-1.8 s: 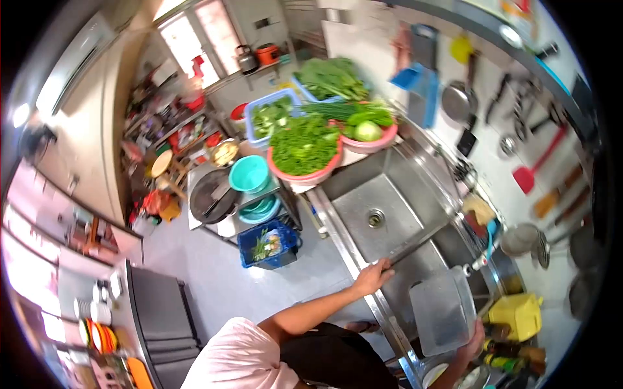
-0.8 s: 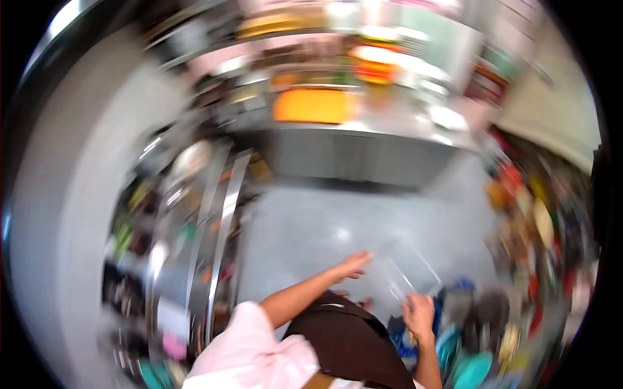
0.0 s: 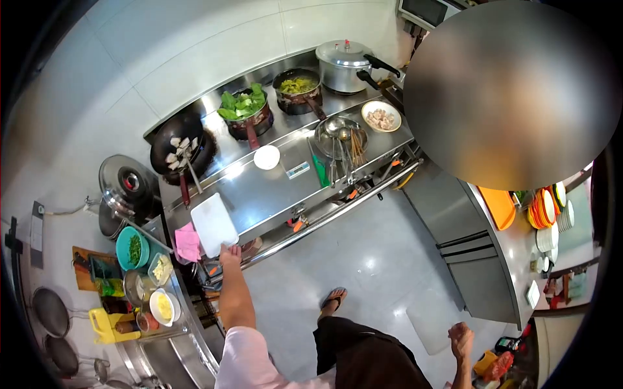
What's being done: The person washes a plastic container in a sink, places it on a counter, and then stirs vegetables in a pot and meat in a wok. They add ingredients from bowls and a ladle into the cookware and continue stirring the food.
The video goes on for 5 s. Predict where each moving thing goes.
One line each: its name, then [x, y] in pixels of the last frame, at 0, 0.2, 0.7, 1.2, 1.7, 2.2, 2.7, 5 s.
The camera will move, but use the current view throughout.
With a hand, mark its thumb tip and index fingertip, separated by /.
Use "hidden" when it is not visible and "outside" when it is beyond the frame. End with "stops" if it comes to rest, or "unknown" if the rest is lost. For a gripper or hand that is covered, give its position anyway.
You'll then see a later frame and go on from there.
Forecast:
clear plastic container: [433, 324] [443, 309] [498, 316] [505, 381] outside outside outside hidden
white rectangular lid: [214, 225] [220, 229] [456, 305] [496, 372] outside outside outside hidden
left hand: [219, 240]/[227, 241] [222, 247]/[224, 245] [444, 290]/[443, 290] [506, 355]/[505, 353] outside outside outside outside
right hand: [453, 328]/[455, 329] [458, 318]/[460, 318] [487, 343]/[490, 340] outside outside outside outside [441, 377]/[431, 372]

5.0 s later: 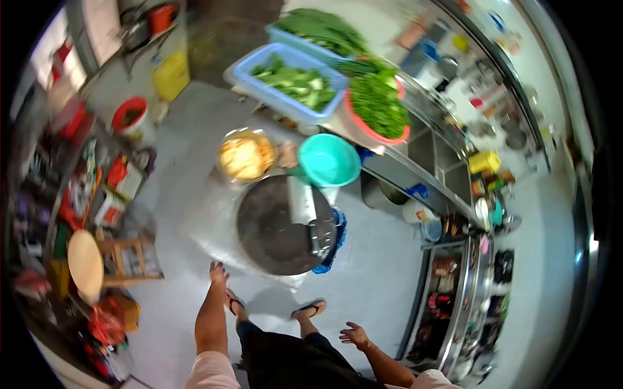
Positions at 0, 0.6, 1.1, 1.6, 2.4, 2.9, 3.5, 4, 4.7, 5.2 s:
wooden chopsticks: hidden hidden [485, 341] [469, 349] [513, 305] stops
left hand: [221, 261]/[213, 259] [360, 278]/[353, 272] [433, 237]/[428, 235] [462, 262]/[459, 262] [475, 262]/[472, 262] [463, 261]/[461, 258] [468, 257]/[466, 257] stops
right hand: [343, 329]/[347, 321] [416, 325]/[414, 324] [462, 320]/[460, 318] [462, 349]/[456, 354] [509, 310]/[506, 312] stops

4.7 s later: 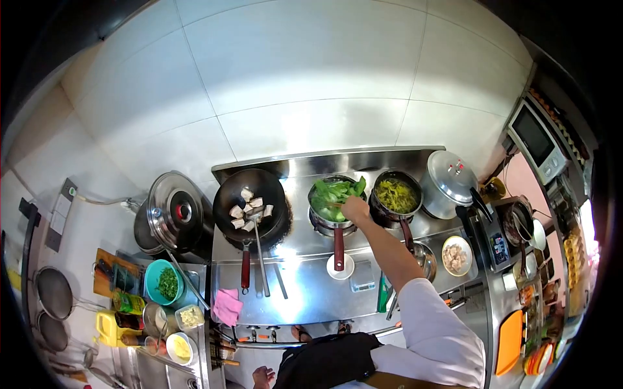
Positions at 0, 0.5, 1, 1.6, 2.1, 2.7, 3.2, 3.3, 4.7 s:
wooden chopsticks: [340, 203] [338, 201] [357, 201] [343, 205] [358, 193] [345, 206] [362, 198] [354, 197] [348, 208]
right hand: [344, 203]/[348, 204] [346, 201]/[351, 204] [365, 206]/[370, 208] [347, 206]/[351, 208] [367, 199]/[372, 201] [349, 208]/[355, 209] [371, 201]/[376, 203] [364, 199]/[368, 201] [359, 207]/[361, 205]

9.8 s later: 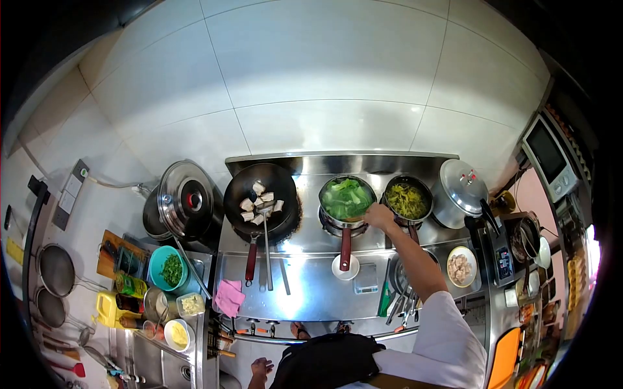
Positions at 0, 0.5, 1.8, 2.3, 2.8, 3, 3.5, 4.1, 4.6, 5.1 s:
wooden chopsticks: [359, 215] [369, 207] [358, 216] [354, 198] [352, 191] [341, 202] [372, 195] [360, 210] [358, 206] [349, 205]
right hand: [368, 212]/[371, 211] [376, 205]/[381, 204] [365, 214]/[368, 214] [358, 200]/[361, 201] [356, 193]/[359, 192] [347, 207]/[352, 207] [378, 196]/[381, 196] [373, 209]/[374, 207] [366, 209]/[369, 210] [360, 211]/[364, 214]

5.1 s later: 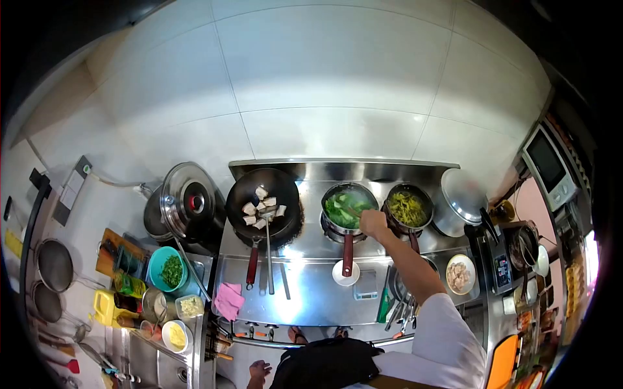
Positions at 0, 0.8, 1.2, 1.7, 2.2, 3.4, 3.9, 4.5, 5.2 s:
wooden chopsticks: [351, 212] [359, 215] [362, 205] [364, 215] [368, 215] [364, 224] [371, 219] [353, 213] [364, 230]
bright green leafy vegetables: [348, 208] [346, 209] [347, 209] [348, 209] [349, 208] [349, 209] [353, 209] [349, 207] [361, 209]
left hand: [263, 359]/[265, 359] [262, 359]/[263, 358] [265, 365]/[266, 365] [264, 359]/[265, 359] [265, 366]/[266, 365] [267, 367]/[268, 366] [273, 372]/[269, 368] [268, 370]/[267, 369] [275, 366]/[273, 365]
right hand: [363, 218]/[366, 220] [365, 220]/[367, 219] [369, 209]/[372, 209] [371, 219]/[374, 220] [373, 215]/[376, 215] [374, 220]/[376, 218] [378, 218]/[380, 218] [359, 211]/[362, 211] [376, 244]/[378, 244]

